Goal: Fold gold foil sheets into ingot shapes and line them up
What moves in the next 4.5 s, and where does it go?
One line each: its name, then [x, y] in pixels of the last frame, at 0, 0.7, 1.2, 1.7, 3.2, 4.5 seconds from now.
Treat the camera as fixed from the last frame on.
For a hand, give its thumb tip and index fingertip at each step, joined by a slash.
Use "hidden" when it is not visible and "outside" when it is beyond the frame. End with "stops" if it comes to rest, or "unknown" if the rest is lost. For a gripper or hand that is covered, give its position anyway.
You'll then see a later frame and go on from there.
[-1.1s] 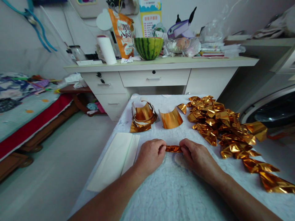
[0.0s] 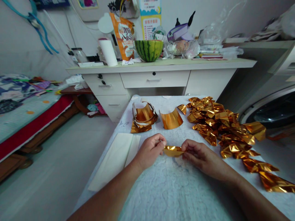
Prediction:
folded gold foil ingot: [174, 151] [177, 149] [179, 152] [179, 154] [177, 149] [174, 149]
left hand: [166, 143]/[165, 146] [168, 148]/[168, 144] [171, 155]/[169, 150] [172, 158]/[169, 152] [167, 153]/[169, 153] [166, 147]/[170, 147]
right hand: [183, 154]/[185, 156] [189, 150]/[189, 150] [190, 151]/[189, 152] [189, 154]/[189, 153] [186, 150]/[185, 147] [181, 149]/[182, 153]

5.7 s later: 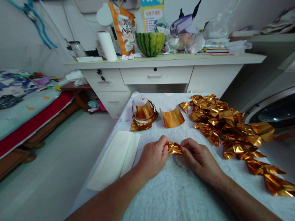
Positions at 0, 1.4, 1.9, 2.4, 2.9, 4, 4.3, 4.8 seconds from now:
folded gold foil ingot: [175, 149] [179, 149] [178, 147] [179, 150] [179, 150] [180, 147] [181, 148] [180, 144]
left hand: [165, 147]/[170, 146] [171, 146]/[169, 148] [171, 148]/[168, 145] [173, 152]/[169, 147] [173, 151]/[168, 147] [167, 153]/[175, 156] [171, 157]/[176, 153] [171, 150]/[172, 136]
right hand: [182, 149]/[182, 152] [188, 148]/[187, 148] [186, 149]/[186, 145] [184, 152]/[185, 150] [184, 152]/[187, 151] [188, 143]/[186, 143] [187, 142]/[189, 146] [191, 144]/[191, 145]

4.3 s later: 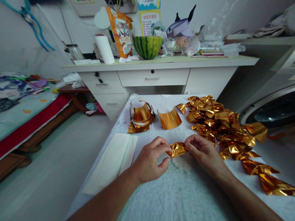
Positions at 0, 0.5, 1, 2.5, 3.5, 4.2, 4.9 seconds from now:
folded gold foil ingot: [177, 149] [177, 145] [215, 113] hidden hidden hidden hidden
left hand: [168, 158]/[173, 155] [168, 152]/[169, 138] [166, 154]/[169, 138] [166, 155]/[172, 148] [162, 146]/[165, 143] [161, 148]/[165, 146] [162, 148]/[166, 146]
right hand: [183, 143]/[186, 147] [188, 145]/[187, 146] [213, 129]/[211, 124] [198, 135]/[194, 131] [187, 137]/[189, 143] [185, 139]/[185, 143] [178, 121]/[180, 128]

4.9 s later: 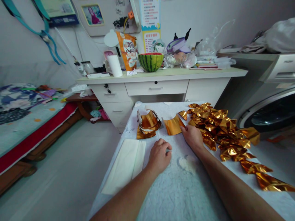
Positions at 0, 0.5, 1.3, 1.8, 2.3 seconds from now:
curved gold foil sheet: [174, 125] [176, 128] [179, 131] [180, 139] [182, 150]
left hand: [168, 152]/[172, 151] [168, 152]/[172, 151] [172, 150]/[172, 151] [174, 150]/[172, 152] [162, 138]/[163, 139]
right hand: [181, 127]/[183, 133] [185, 130]/[184, 133] [190, 131]/[189, 135] [196, 140]/[193, 137] [194, 151]/[191, 150]

